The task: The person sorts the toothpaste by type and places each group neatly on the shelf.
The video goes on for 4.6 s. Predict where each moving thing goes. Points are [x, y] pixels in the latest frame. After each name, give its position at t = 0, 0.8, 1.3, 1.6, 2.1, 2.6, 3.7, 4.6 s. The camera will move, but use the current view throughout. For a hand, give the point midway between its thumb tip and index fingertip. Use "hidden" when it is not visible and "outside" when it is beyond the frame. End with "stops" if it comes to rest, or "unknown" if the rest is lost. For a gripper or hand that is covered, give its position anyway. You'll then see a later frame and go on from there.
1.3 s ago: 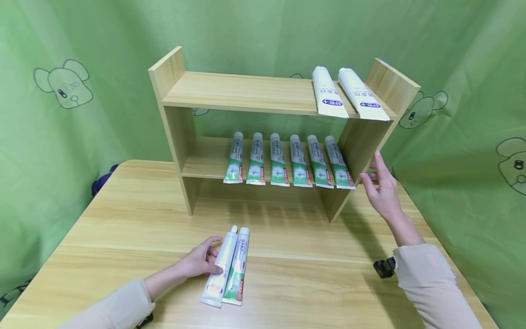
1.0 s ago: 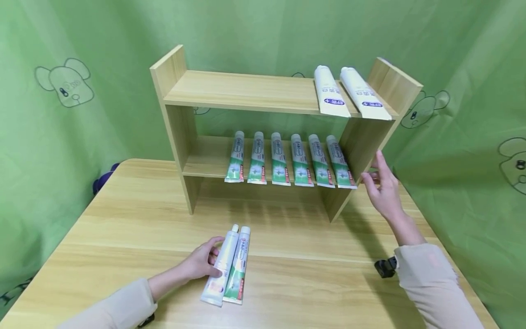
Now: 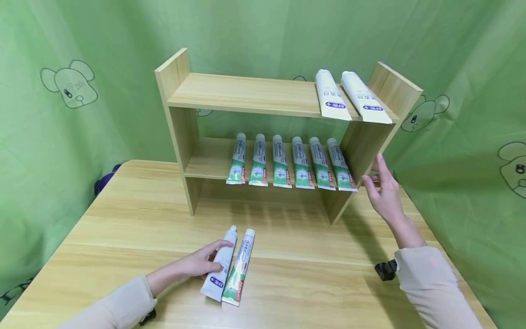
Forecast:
white toothpaste tube with purple logo: [220, 265] [212, 244] [208, 236] [205, 225] [206, 209] [207, 198] [210, 180] [211, 172]
left hand: [241, 253] [231, 244] [227, 240] [224, 228] [223, 217] [225, 203] [225, 193] [225, 184]

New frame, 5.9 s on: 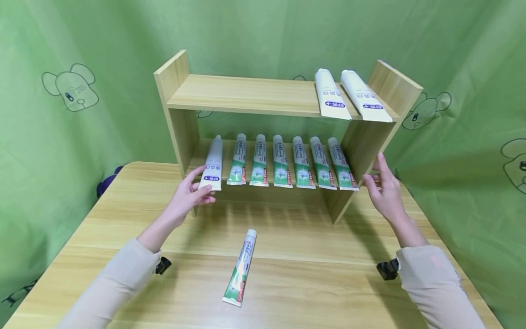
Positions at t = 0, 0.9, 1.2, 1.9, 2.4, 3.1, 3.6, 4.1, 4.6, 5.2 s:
white toothpaste tube with purple logo: [214, 164] [215, 170] [217, 173] [231, 176] [238, 151] [240, 127] [245, 115] [251, 106] [252, 104] [259, 100]
left hand: [221, 176] [220, 183] [222, 190] [231, 197] [235, 177] [241, 146] [248, 132] [256, 115] [253, 119] [267, 122]

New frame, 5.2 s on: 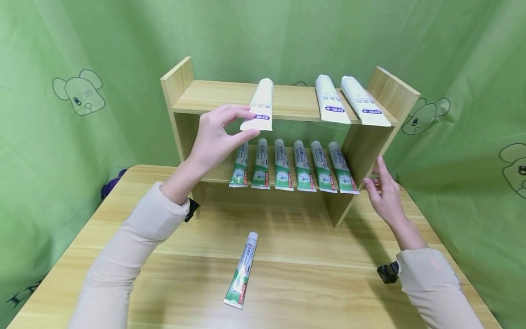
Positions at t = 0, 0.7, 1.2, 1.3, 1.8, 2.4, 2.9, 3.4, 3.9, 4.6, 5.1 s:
white toothpaste tube with purple logo: [261, 105] [275, 100] [285, 98] [287, 98] [294, 97] stops
left hand: [269, 126] [283, 120] [292, 117] [294, 117] [302, 115] [303, 116] [288, 134] [272, 178] [259, 207] [250, 234] [253, 244]

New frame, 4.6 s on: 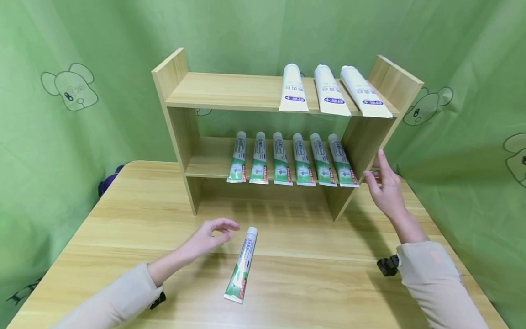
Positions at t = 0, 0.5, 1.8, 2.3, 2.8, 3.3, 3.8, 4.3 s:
green and white toothpaste tube: [243, 264] [243, 264] [245, 264] [246, 268] [244, 251] [226, 222] [209, 197] [207, 181]
left hand: [249, 231] [252, 240] [259, 255] [262, 261] [257, 248] [242, 217] [223, 194] [221, 182]

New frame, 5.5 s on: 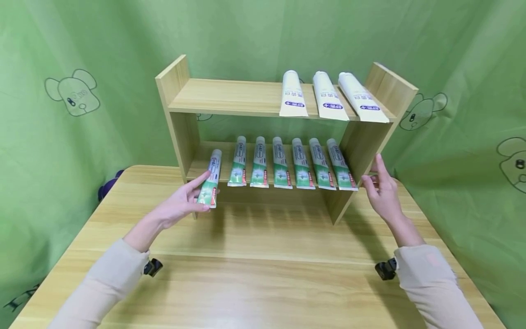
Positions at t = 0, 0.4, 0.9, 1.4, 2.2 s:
green and white toothpaste tube: [211, 178] [212, 174] [213, 169] [213, 165] [218, 161]
left hand: [222, 189] [222, 184] [223, 184] [220, 179] [225, 174]

